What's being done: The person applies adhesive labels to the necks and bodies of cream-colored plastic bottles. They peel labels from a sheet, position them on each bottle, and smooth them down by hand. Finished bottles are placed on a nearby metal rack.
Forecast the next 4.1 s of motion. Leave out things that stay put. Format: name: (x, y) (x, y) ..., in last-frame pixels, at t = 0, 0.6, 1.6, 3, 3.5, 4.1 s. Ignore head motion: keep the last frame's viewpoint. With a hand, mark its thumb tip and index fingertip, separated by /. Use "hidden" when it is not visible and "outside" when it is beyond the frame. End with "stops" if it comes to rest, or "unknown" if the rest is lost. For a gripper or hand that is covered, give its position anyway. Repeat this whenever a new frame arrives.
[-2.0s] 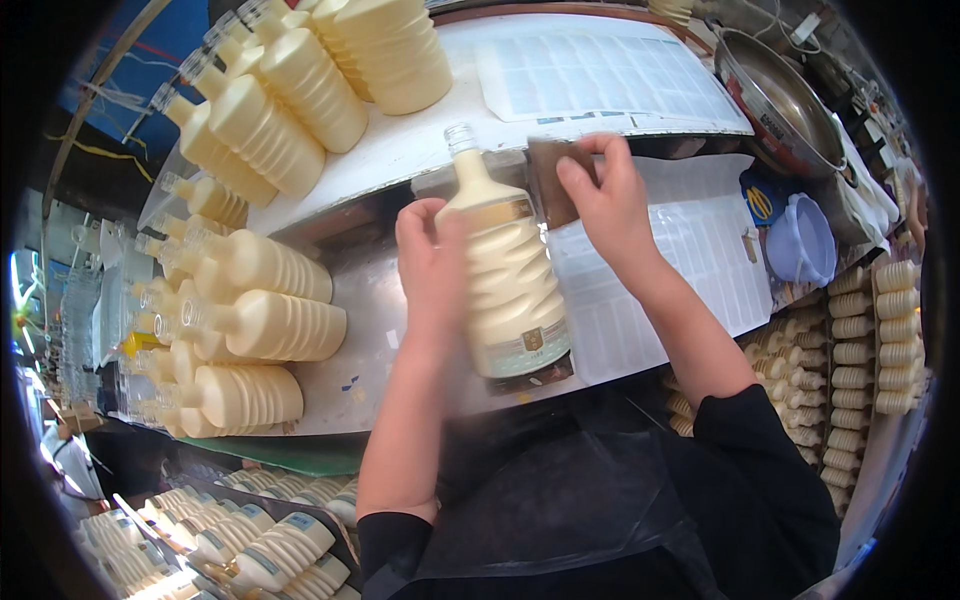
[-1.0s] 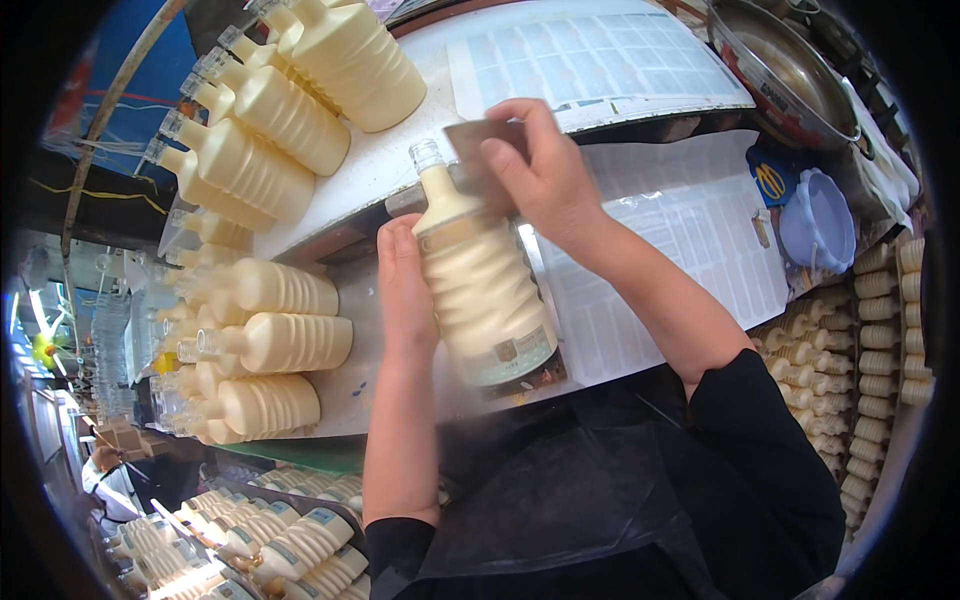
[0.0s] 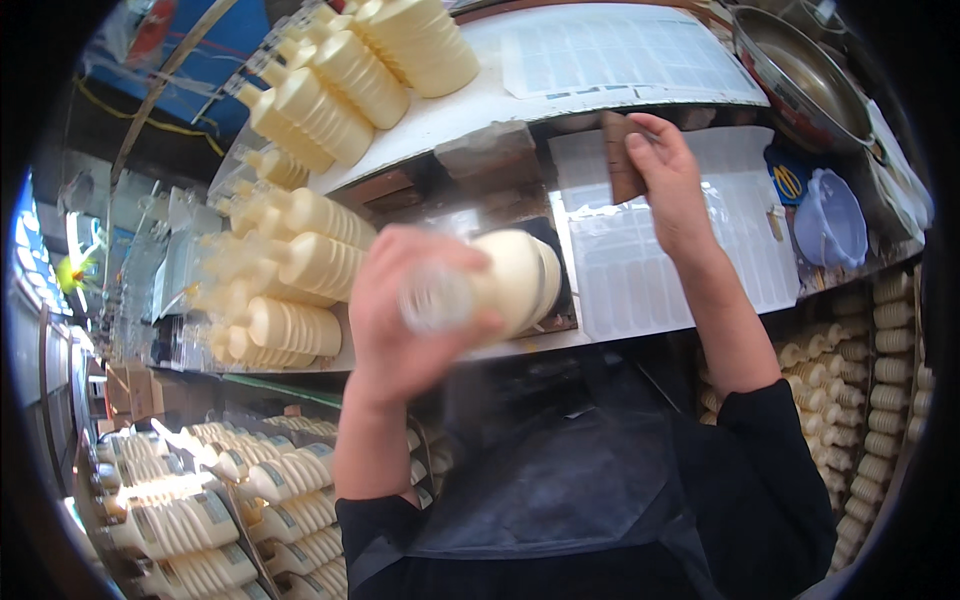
cream ribbed bottle: (495, 285) (304, 476) hidden hidden hidden hidden
cream ribbed bottle: (318, 265) (318, 265) (318, 265) (318, 265) (335, 266) (520, 222)
brown scraper card: (619, 156) (544, 103) (411, 148) (501, 136) (604, 213) (580, 253)
left hand: (500, 308)/(479, 271) (311, 494)/(248, 459) unknown
right hand: (629, 136)/(625, 118) (549, 83)/(536, 74) (399, 127)/(397, 124) (491, 110)/(477, 107) (599, 186)/(581, 184) (526, 222)/(532, 210)

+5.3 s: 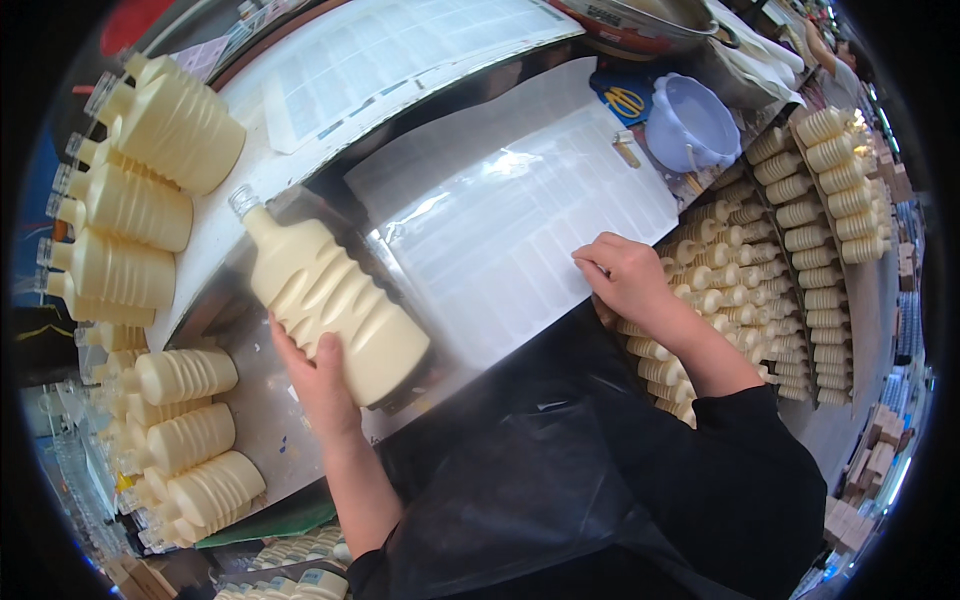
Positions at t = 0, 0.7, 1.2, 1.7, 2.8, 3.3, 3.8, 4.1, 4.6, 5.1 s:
cream ribbed bottle: (333, 304) (334, 289) (342, 279) (342, 277) (332, 293) (342, 282) (345, 278) (345, 281) (338, 280) (345, 269)
brown scraper card: (603, 307) hidden hidden (563, 340) (538, 258) (522, 275) (605, 189) (621, 210) (574, 195) (620, 150)
translucent white cover paper: (510, 217) (517, 217) (510, 217) (506, 205) (512, 173) (521, 159) (542, 142) (559, 137) (554, 130) (564, 84)
right hand: (583, 266)/(579, 261) (556, 319)/(553, 300) (536, 335)/(546, 321) (538, 311)/(543, 305) (490, 230)/(496, 203) (495, 258)/(509, 249) (606, 139)/(609, 152) (626, 162)/(634, 162) (549, 168)/(566, 165) (617, 110)/(618, 106)

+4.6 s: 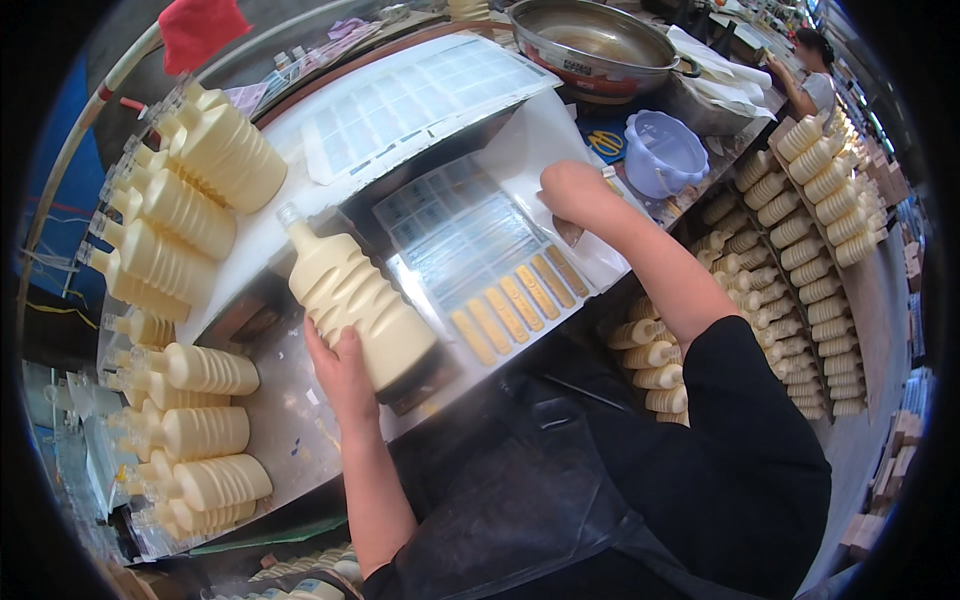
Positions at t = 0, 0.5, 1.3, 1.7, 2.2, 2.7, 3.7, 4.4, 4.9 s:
brown scraper card: (567, 228) (605, 185) (723, 144) (742, 114) (742, 81) (800, 58) (387, 199) (389, 198) (381, 204)
translucent white cover paper: (547, 172) (554, 132) (658, 105) (643, 84) (661, 67) (754, 17) hidden hidden hidden
left hand: (348, 328)/(314, 308) (350, 321)/(318, 303) (344, 327)/(311, 308) (346, 328)/(312, 306) (343, 335)/(311, 314) (353, 339)/(321, 310) (384, 344)/(332, 321) stops
right hand: (544, 205)/(559, 203) (599, 149)/(600, 147) (718, 88)/(704, 74) (716, 68)/(698, 64) (718, 31)/(703, 18) (799, 38)/(794, 33) (339, 181)/(354, 176) stops

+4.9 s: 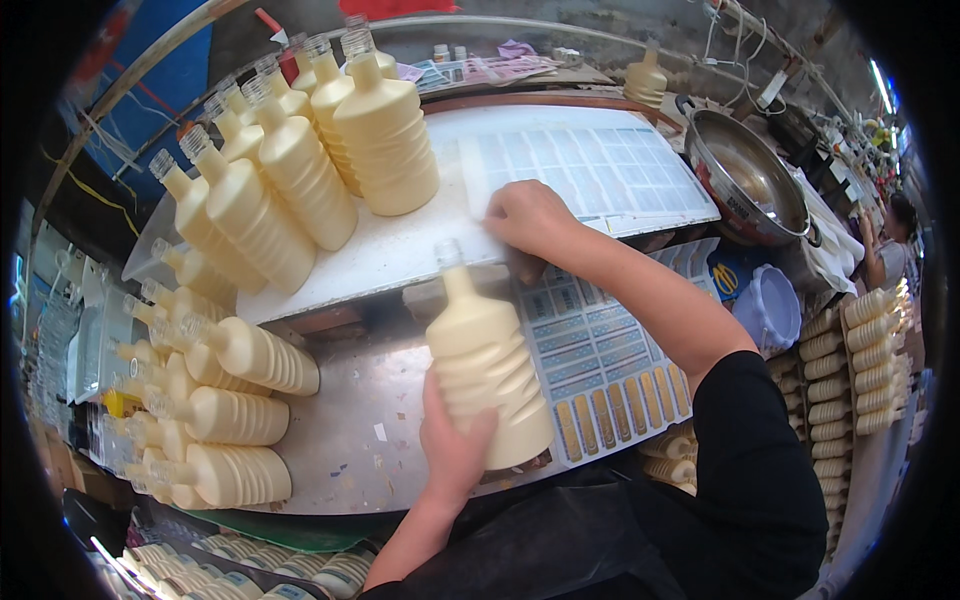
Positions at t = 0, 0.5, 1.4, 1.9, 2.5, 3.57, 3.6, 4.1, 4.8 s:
cream ribbed bottle: (486, 375) (488, 374) (472, 375) (463, 373) (465, 378) stops
brown scraper card: (525, 265) (606, 200) (764, 165) (869, 246) hidden (558, 162) (556, 163) (563, 171) (619, 241)
translucent white cover paper: (585, 177) (567, 163) (710, 123) (841, 179) hidden hidden hidden hidden hidden
sheet of blue labels: (585, 177) (585, 177) (585, 177) (585, 177) (585, 177) (575, 190) (574, 190) (578, 195) (616, 211)
left hand: (490, 410)/(438, 364) (492, 408)/(438, 362) (462, 409)/(419, 362) (451, 405)/(413, 357) (454, 411)/(417, 361) (477, 424)/(420, 380) (478, 425)/(420, 381) unknown
right hand: (489, 223)/(499, 223) (596, 150)/(601, 155) (760, 125)/(749, 116) (877, 216)/(877, 214) (743, 186)/(748, 200) (543, 132)/(538, 130) (544, 131)/(539, 132) (546, 141)/(540, 144) (771, 197)/(775, 205)

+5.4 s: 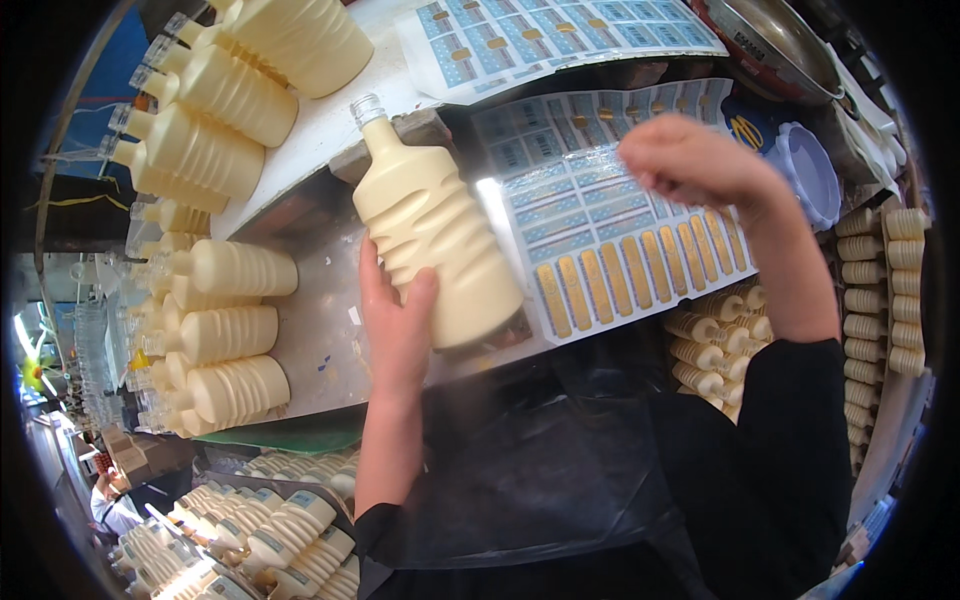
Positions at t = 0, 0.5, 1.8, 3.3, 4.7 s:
brown scraper card: (687, 195) (748, 287) (720, 257) (727, 303) hidden
left hand: (427, 266)/(378, 226) (433, 271)/(375, 230) (428, 283)/(373, 240) (422, 274)/(375, 233) (397, 298)/(369, 262)
right hand: (615, 149)/(645, 181) (700, 229)/(709, 247) (708, 196)/(707, 201) (735, 249)/(735, 238) (730, 285)/(733, 281)

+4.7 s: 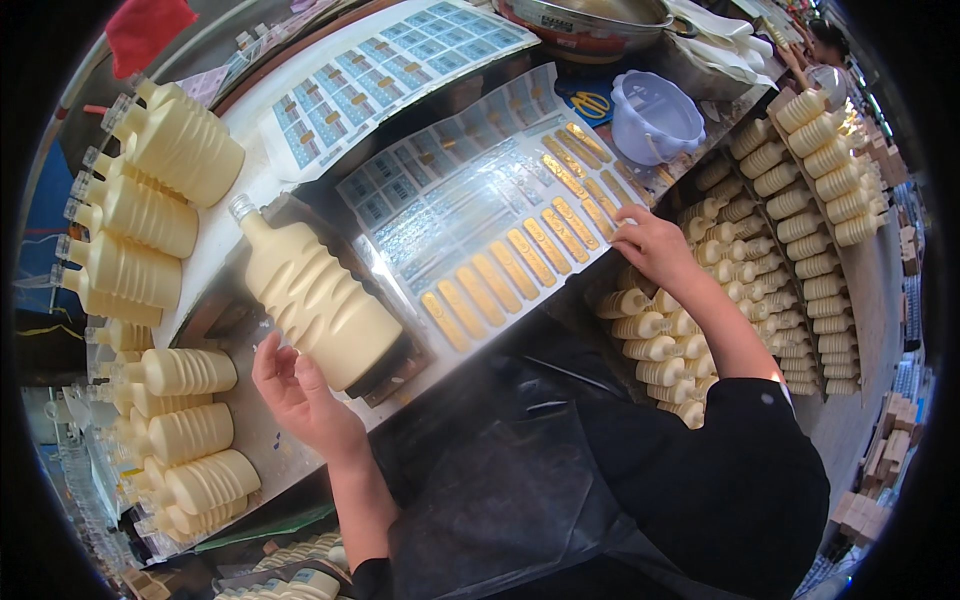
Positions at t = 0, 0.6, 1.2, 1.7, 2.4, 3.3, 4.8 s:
brown scraper card: hidden (639, 260) (484, 353) (381, 287) (375, 278) (371, 279) (381, 279)
gold strip label: (617, 192) (594, 209) (368, 302) (280, 275) (289, 266) stops
left hand: (302, 359)/(273, 335) (360, 349)/(338, 330) (376, 318)/(357, 309) (262, 295)/(264, 299) (252, 277)/(258, 273) (263, 276)/(278, 263) (277, 263)/(263, 260)
right hand: (620, 245)/(622, 241) (594, 221)/(600, 221) (397, 295)/(365, 281) (304, 250)/(319, 255) (309, 244)/(324, 245) (304, 246)/(321, 245) (306, 248)/(318, 232)

